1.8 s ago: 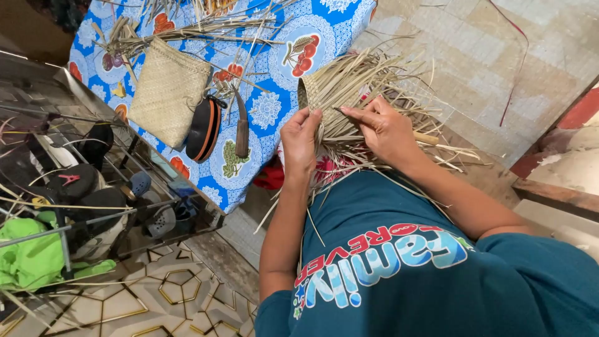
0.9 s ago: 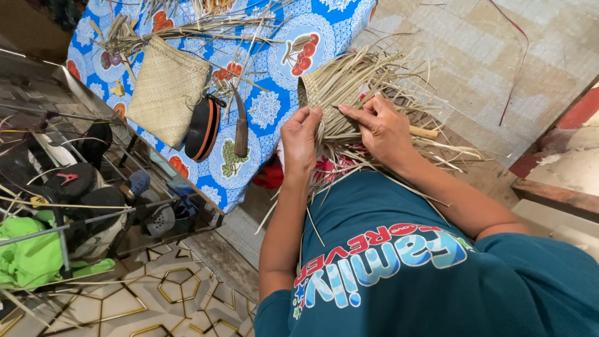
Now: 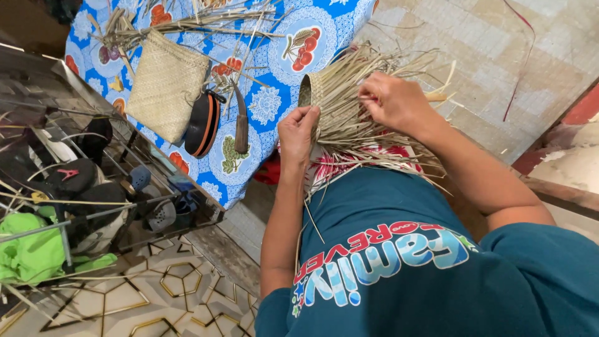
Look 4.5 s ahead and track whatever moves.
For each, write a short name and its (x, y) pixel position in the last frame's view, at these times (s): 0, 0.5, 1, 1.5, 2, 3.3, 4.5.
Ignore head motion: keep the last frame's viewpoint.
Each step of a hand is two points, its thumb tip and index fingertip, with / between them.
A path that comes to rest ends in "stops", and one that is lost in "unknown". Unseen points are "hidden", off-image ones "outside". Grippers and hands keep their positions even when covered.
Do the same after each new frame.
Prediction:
unfinished woven straw basket with loose strands: (343, 101) (343, 104) (340, 100) (339, 103) (340, 100) (357, 96) (452, 87)
weaving tool with light wooden handle: (433, 96) (446, 92) (423, 109) (427, 94) (423, 106) hidden hidden
left hand: (315, 111)/(315, 109) (314, 108)/(318, 130) (315, 108)/(320, 125) (313, 107)/(320, 126) (346, 116)/(340, 124) (331, 109)/(331, 104) (363, 90)/(363, 65)
right hand: (364, 102)/(366, 98) (366, 94)/(371, 91) (355, 121)/(347, 113) (356, 104)/(361, 98) (352, 111)/(359, 109) (372, 80)/(361, 55) (424, 62)/(426, 61)

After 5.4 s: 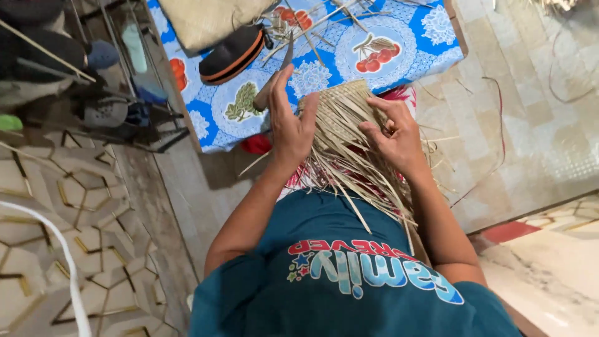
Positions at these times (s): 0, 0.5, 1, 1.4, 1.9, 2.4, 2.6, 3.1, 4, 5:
unfinished woven straw basket with loose strands: (342, 126) (349, 115) (355, 113) (352, 114) (345, 114) (339, 114) (337, 114) (337, 115) (354, 113) (356, 113)
weaving tool with light wooden handle: hidden hidden hidden hidden hidden hidden hidden hidden (431, 149) (417, 157)
left hand: (316, 93)/(290, 64) (348, 122)/(312, 79) (357, 113)/(328, 66) (332, 104)/(313, 65) (337, 76)/(338, 57) (323, 72)/(328, 53) (324, 73)/(327, 50) (295, 54)/(306, 39) (347, 121)/(329, 68) (336, 115)/(336, 77)
right hand: (359, 125)/(368, 97) (372, 108)/(374, 91) (381, 108)/(376, 94) (384, 107)/(379, 93) (376, 106)/(371, 94) (369, 104)/(363, 92) (367, 106)/(360, 92) (366, 107)/(361, 92) (357, 144)/(360, 136) (357, 131)/(364, 123)

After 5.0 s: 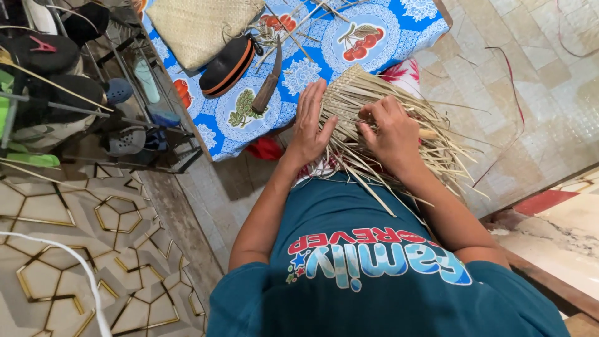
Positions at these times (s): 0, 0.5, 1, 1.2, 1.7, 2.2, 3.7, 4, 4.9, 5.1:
unfinished woven straw basket with loose strands: (354, 108) (355, 106) (359, 107) (356, 109) (361, 116) (362, 123) (359, 117) (358, 115) (353, 114) (353, 115)
weaving tool with light wooden handle: (426, 134) (424, 140) (419, 145) (419, 148) (400, 169) (462, 171) (436, 135) (438, 134) (431, 138) (431, 135)
left hand: (335, 115)/(325, 80) (335, 113)/(326, 80) (332, 111)/(327, 83) (337, 121)/(326, 83) (346, 119)/(322, 87) (335, 126)/(330, 115) stops
right hand: (360, 125)/(363, 115) (360, 127)/(364, 119) (358, 132)/(363, 122) (359, 134)/(365, 128) (334, 185)/(331, 179) (391, 143)/(382, 131) (372, 128)/(366, 124) (370, 127)/(365, 126) (367, 128)/(357, 122) (369, 128)/(356, 121)

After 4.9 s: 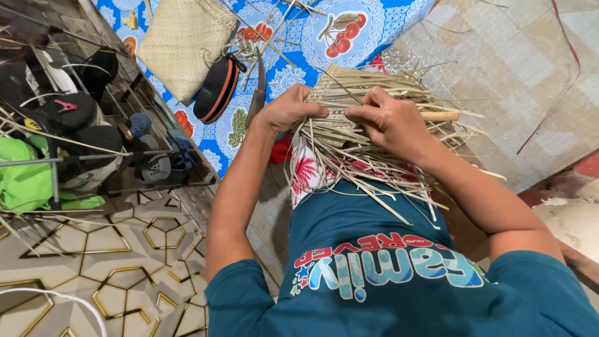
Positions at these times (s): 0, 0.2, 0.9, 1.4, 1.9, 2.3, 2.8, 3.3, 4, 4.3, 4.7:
unfinished woven straw basket with loose strands: (344, 109) (345, 109) (343, 109) (343, 112) (343, 111) (338, 102) (324, 94) (319, 98) (329, 98) stops
weaving tool with light wooden handle: (435, 116) (436, 112) (432, 112) (427, 105) (424, 111) (428, 112) (414, 88) hidden hidden hidden hidden
left hand: (328, 115)/(326, 113) (326, 115)/(324, 114) (326, 115)/(321, 113) (327, 118)/(323, 114) (328, 118)/(323, 119) (283, 88)/(287, 71) (241, 89)/(261, 69) (126, 106)/(123, 79) (305, 104)/(305, 99) (295, 105)/(302, 99) (302, 107)/(301, 98)
right hand: (363, 120)/(350, 116) (366, 118)/(349, 115) (363, 121)/(348, 117) (355, 116)/(355, 115) (353, 118)/(357, 116) (357, 107)/(357, 99) (356, 109)/(337, 101) (355, 108)/(340, 96) (340, 114)/(337, 105) (344, 112)/(341, 106) (348, 108)/(345, 104)

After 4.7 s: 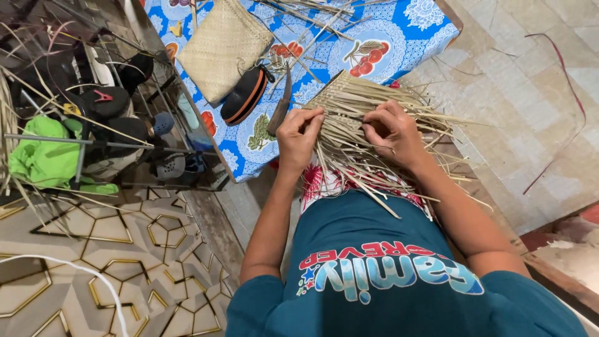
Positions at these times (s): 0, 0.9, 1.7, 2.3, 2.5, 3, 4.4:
weaving tool with light wooden handle: hidden hidden hidden (426, 132) (431, 132) (498, 141) hidden
left hand: (322, 117)/(323, 108) (328, 115)/(328, 113) (332, 116)/(325, 109) (332, 129)/(327, 122) (331, 127)/(326, 122) (321, 126)/(305, 132) (323, 122)/(310, 129)
right hand: (364, 124)/(363, 119) (362, 123)/(363, 119) (361, 125)/(358, 117) (375, 133)/(356, 123) (382, 130)/(357, 124) (432, 138)/(429, 124) (523, 83)/(526, 79)

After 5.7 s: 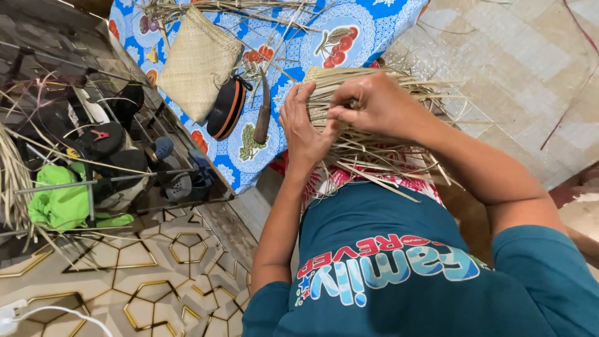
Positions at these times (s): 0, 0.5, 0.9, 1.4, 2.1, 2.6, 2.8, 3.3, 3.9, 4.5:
weaving tool with light wooden handle: hidden hidden (462, 102) (462, 92) (466, 95) (447, 90) (454, 94) (454, 100) (445, 91) (430, 85)
left hand: (339, 117)/(314, 82) (322, 114)/(291, 78) (327, 120)/(319, 102) (324, 123)/(320, 115) (318, 120)/(317, 113) (319, 120)/(318, 112) stops
right hand: (334, 110)/(333, 112) (356, 112)/(356, 116) (382, 113)/(365, 108) (389, 110)/(369, 104) (389, 113)/(373, 108) (380, 114)/(366, 112) (384, 112)/(363, 112) (381, 110)/(364, 110) (377, 107)/(357, 109) (368, 110)/(354, 112)

